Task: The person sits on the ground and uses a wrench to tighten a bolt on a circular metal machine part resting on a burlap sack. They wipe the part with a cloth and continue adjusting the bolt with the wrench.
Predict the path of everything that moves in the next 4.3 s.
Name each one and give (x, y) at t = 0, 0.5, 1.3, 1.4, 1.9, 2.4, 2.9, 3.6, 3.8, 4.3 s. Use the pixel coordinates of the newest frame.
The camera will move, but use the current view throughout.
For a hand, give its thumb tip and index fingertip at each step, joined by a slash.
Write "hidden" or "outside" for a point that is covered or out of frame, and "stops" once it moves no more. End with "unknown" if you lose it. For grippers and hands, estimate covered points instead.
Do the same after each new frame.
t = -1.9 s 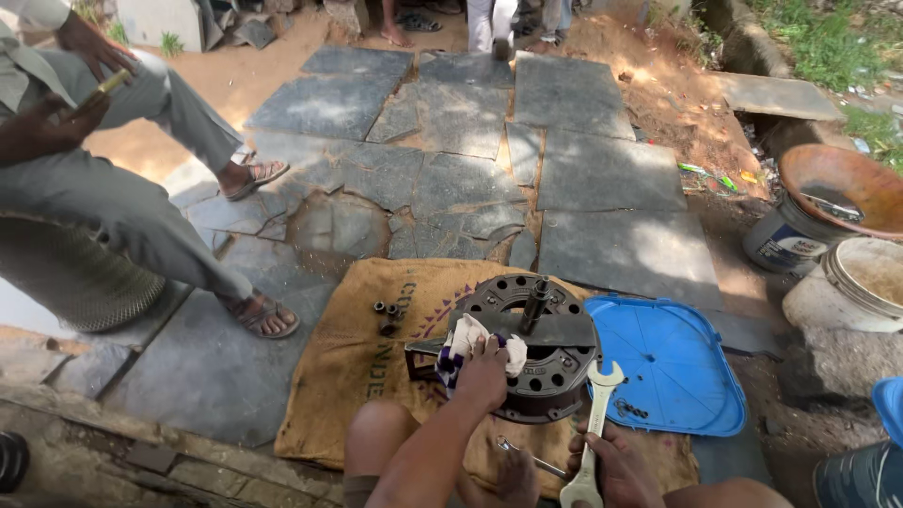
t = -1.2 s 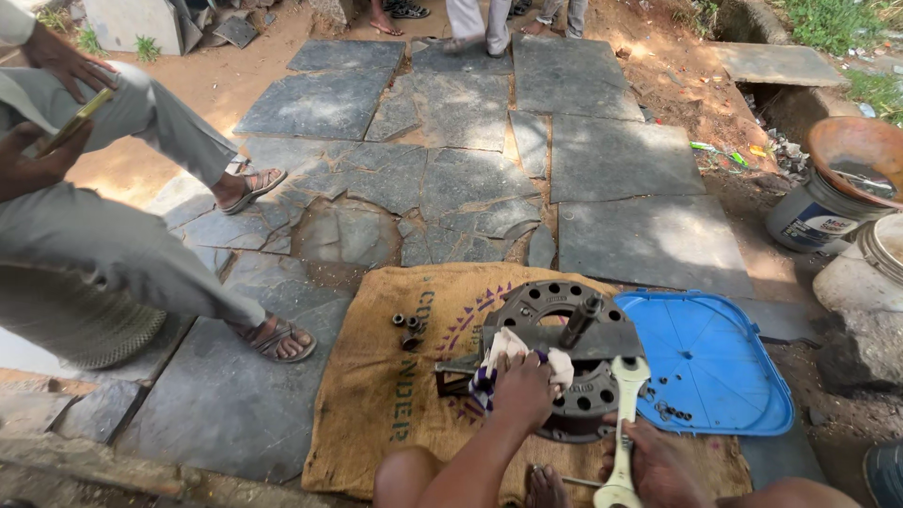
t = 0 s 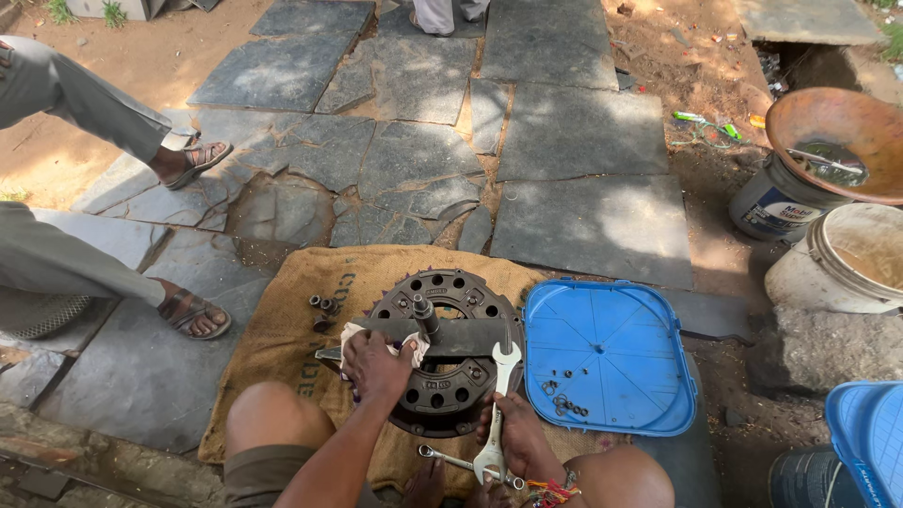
large double open-ended wrench: (498, 412) (510, 414) (397, 379) (389, 381) (372, 361) (355, 330) (370, 333) (444, 360) (440, 379) (391, 353)
white and purple cloth rag: (381, 347) (378, 351) (363, 313) (363, 315) (372, 317) (372, 309) (377, 306) (384, 312) stops
round metal clutch plate with bolted crossbar: (443, 349) (440, 346) (433, 318) stops
left hand: (413, 348)/(388, 343) (378, 347)/(376, 337) (362, 299)/(347, 299) (361, 300)/(346, 300) (374, 307)/(359, 305) (378, 305)/(363, 304) (382, 300)/(371, 303) stops
right hand: (497, 398)/(488, 402) (514, 399)/(500, 400) (400, 367)/(389, 374) (390, 368)/(378, 374) (378, 350)/(364, 352) (375, 308)/(357, 309) (376, 303)/(358, 323) (439, 352)/(429, 376) (438, 364)/(428, 387) (403, 337)/(379, 346)

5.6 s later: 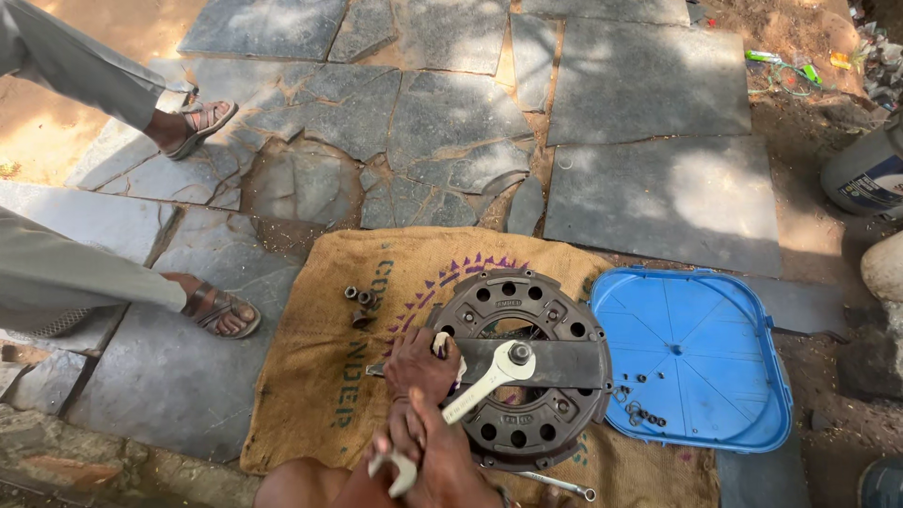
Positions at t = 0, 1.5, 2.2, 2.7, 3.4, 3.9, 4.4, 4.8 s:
large double open-ended wrench: (454, 411) (456, 419) (529, 436) (475, 400) (554, 443) (476, 428) (480, 400) (548, 437)
left hand: (447, 343)/(437, 345) (445, 330)/(432, 326) (455, 327)/(438, 317) (453, 329)/(437, 326) (452, 331)/(435, 328) (451, 334)/(434, 330) (460, 333)/(442, 332) (450, 332)/(433, 331)
right hand: (420, 402)/(424, 435) (428, 413)/(422, 448) (524, 457)/(511, 488) (457, 383)/(437, 419) (550, 438)/(538, 481) (477, 414)/(450, 440) (479, 381)/(464, 407) (544, 427)/(535, 464)

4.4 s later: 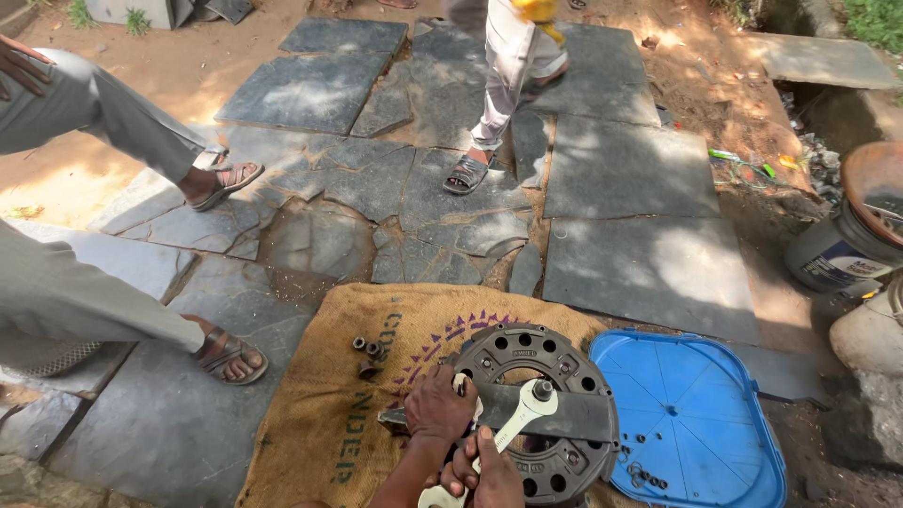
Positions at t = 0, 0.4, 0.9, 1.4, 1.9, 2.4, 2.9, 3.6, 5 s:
large double open-ended wrench: (491, 449) (561, 478) (494, 463) (484, 452) (526, 497) (476, 449) (480, 436) (534, 503) (549, 481)
white and purple cloth rag: (467, 392) (460, 397) (465, 399) (463, 395) (462, 388) (464, 399) (462, 394) (459, 397) (452, 404)
right hand: (489, 430)/(475, 456) (558, 468)/(551, 506) (496, 447)/(471, 472) (483, 433)/(466, 457) (522, 475)/outside (484, 429)/(458, 448) (484, 407)/(464, 427) (533, 483)/(518, 505) (519, 461)/(535, 486)

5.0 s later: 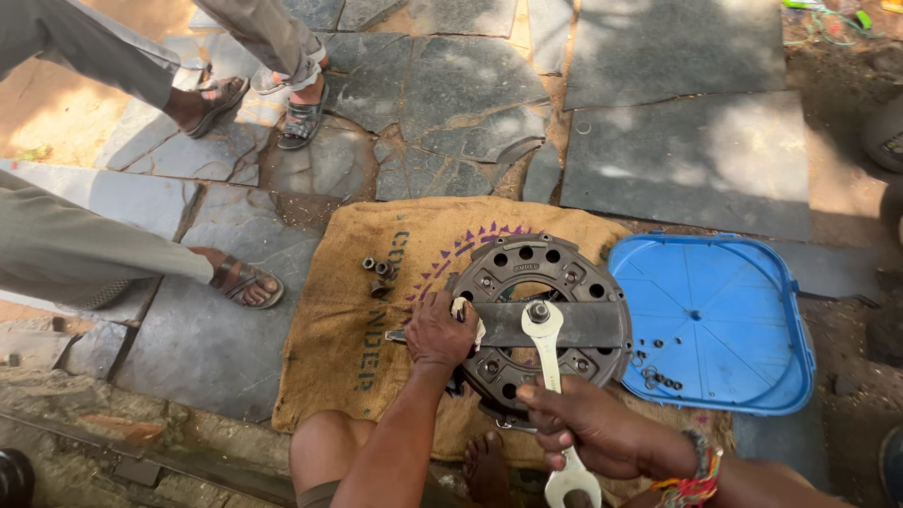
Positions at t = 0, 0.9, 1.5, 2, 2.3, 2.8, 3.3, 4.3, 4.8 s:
large double open-ended wrench: (555, 398) (469, 372) (527, 404) (499, 411) (471, 371) (497, 393) (499, 417) (552, 409) (490, 392)
right hand: (524, 379)/(540, 402) (479, 341)/(457, 367) (501, 399)/(505, 421) (494, 400)/(478, 418) (473, 353)/(453, 367) (479, 369)/(476, 396) (499, 397)/(482, 429) (531, 402)/(546, 421) (490, 374)/(470, 398)

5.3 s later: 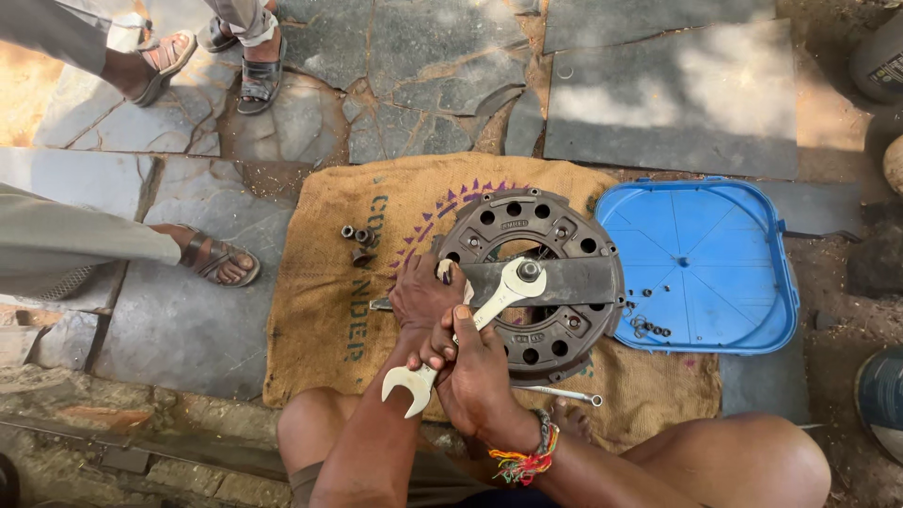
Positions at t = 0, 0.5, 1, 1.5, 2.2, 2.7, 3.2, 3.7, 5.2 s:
large double open-ended wrench: (467, 332) (535, 376) (480, 357) (460, 331) (459, 362) (447, 343) (467, 338) (525, 384) (517, 374)
right hand: (461, 310)/(447, 329) (528, 357)/(519, 382) (485, 337)/(458, 354) (461, 305)/(441, 334) (442, 335)/(435, 389) (440, 306)/(423, 355) (455, 302)/(448, 348) (524, 364)/(510, 396) (490, 353)/(490, 376)

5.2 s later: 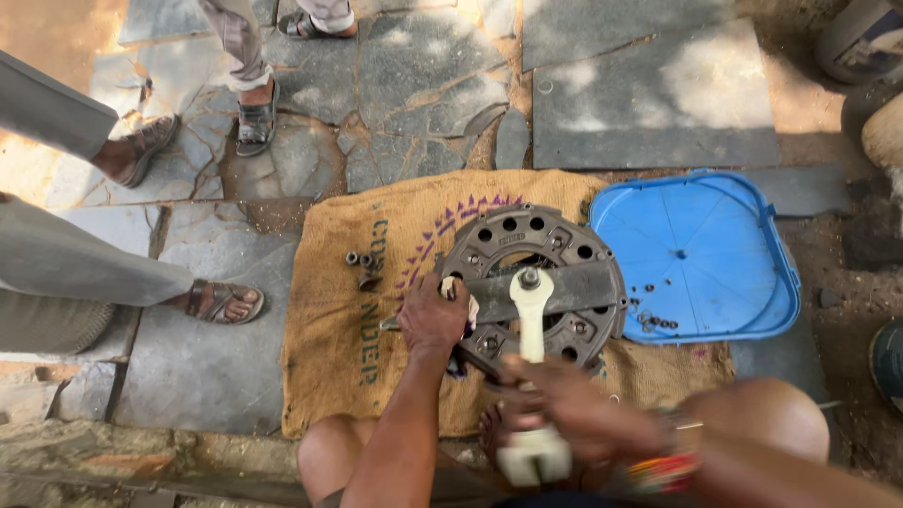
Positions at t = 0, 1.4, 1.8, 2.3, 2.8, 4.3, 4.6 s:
large double open-ended wrench: (532, 367) (552, 362) (487, 351) (482, 339) (517, 367) (460, 320) (476, 333)
right hand: (505, 349)/(507, 372) (537, 348)/(536, 377) (491, 332)/(466, 356) (480, 318)/(467, 343) (514, 349)/(501, 377) (468, 288)/(441, 300) (475, 312)/(464, 330)

